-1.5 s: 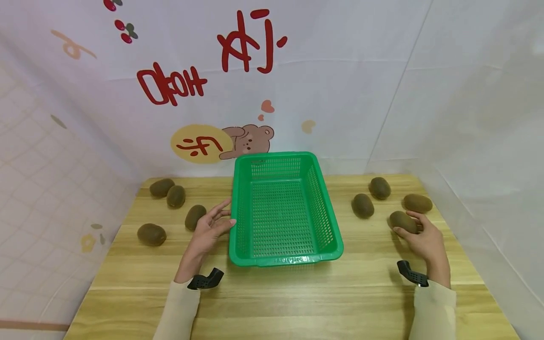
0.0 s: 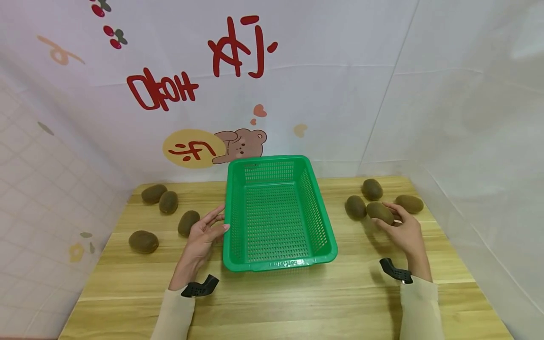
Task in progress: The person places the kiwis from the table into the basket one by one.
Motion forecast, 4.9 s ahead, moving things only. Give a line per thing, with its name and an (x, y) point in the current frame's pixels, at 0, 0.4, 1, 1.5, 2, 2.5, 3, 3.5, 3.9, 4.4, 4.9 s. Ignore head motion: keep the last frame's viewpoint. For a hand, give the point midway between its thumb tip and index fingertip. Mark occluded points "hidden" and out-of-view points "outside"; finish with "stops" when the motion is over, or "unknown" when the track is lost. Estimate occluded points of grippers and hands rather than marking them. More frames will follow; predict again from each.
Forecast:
brown kiwi: (380, 213) (369, 208) (353, 204) (342, 199) (321, 198) (309, 201) (301, 202) (279, 236) stops
right hand: (382, 212) (370, 206) (356, 203) (346, 199) (325, 198) (312, 199) (303, 202) (308, 200) (317, 195) (333, 190) (343, 188)

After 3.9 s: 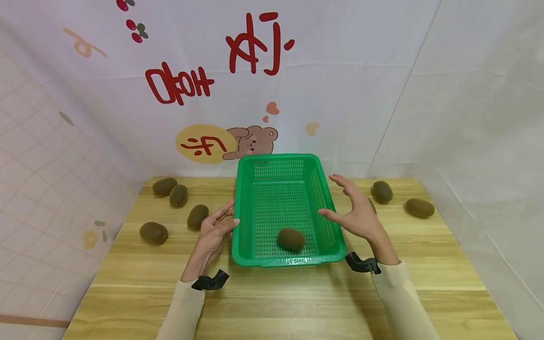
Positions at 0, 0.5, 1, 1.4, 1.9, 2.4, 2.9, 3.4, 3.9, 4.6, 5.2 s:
brown kiwi: (370, 206) (370, 206) (370, 206) (370, 206) (370, 206) (365, 208) (365, 209) (364, 203) (363, 200) (354, 195) (347, 190)
right hand: (327, 195) (343, 191) (354, 190) (360, 194) (365, 200) (366, 205) (368, 205) (367, 202) (364, 199) (354, 194) (346, 190)

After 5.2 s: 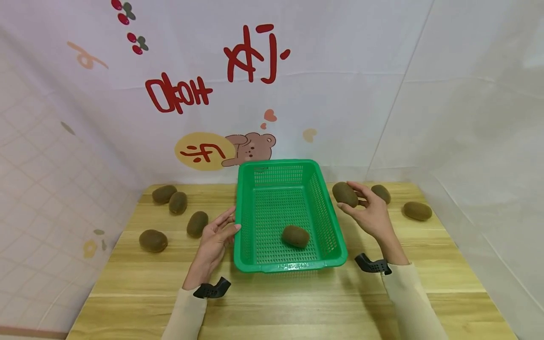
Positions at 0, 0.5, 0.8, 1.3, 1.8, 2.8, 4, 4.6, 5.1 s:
brown kiwi: (345, 195) (335, 193) (328, 193) (284, 222) stops
right hand: (345, 194) (333, 191) (325, 191) (318, 195) (324, 196) (345, 189) (390, 189) (407, 196) (418, 204)

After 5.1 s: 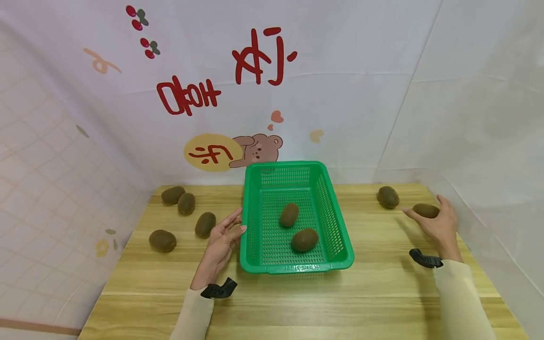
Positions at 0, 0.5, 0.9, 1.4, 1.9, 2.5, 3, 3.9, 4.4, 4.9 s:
brown kiwi: (427, 212) (425, 212) (426, 213) (425, 213) (421, 208) (411, 200) (401, 195) (378, 191) (364, 189) (346, 189)
right hand: (427, 203) (428, 207) (430, 208) (429, 208) (425, 204) (413, 196) (401, 191) (378, 188) (363, 186) (344, 188)

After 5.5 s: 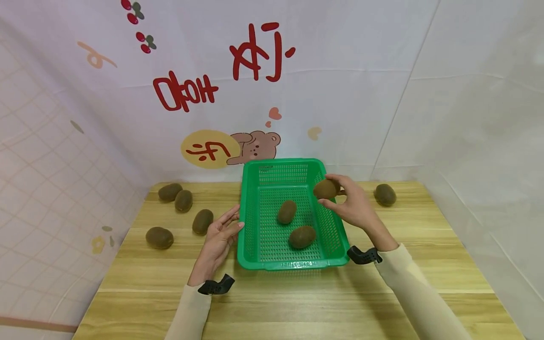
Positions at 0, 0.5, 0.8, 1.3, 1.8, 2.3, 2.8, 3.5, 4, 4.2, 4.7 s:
brown kiwi: (326, 190) (305, 210) stops
right hand: (324, 189) (318, 191) (321, 191) (326, 190) (336, 188) (350, 185) (366, 182) (384, 186) (387, 190) stops

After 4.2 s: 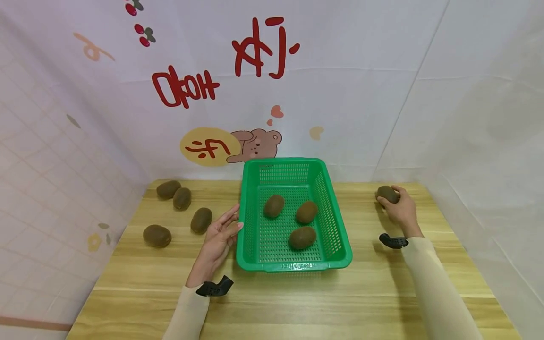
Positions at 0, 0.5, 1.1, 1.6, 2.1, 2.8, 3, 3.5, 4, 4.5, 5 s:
brown kiwi: (388, 195) (390, 196) (381, 193) (370, 189) (358, 189) (337, 194) (332, 197) (312, 221) stops
right hand: (390, 192) (391, 192) (382, 188) (371, 185) (358, 187) (337, 192) (331, 196) (327, 199) (338, 193) (339, 198) (336, 207)

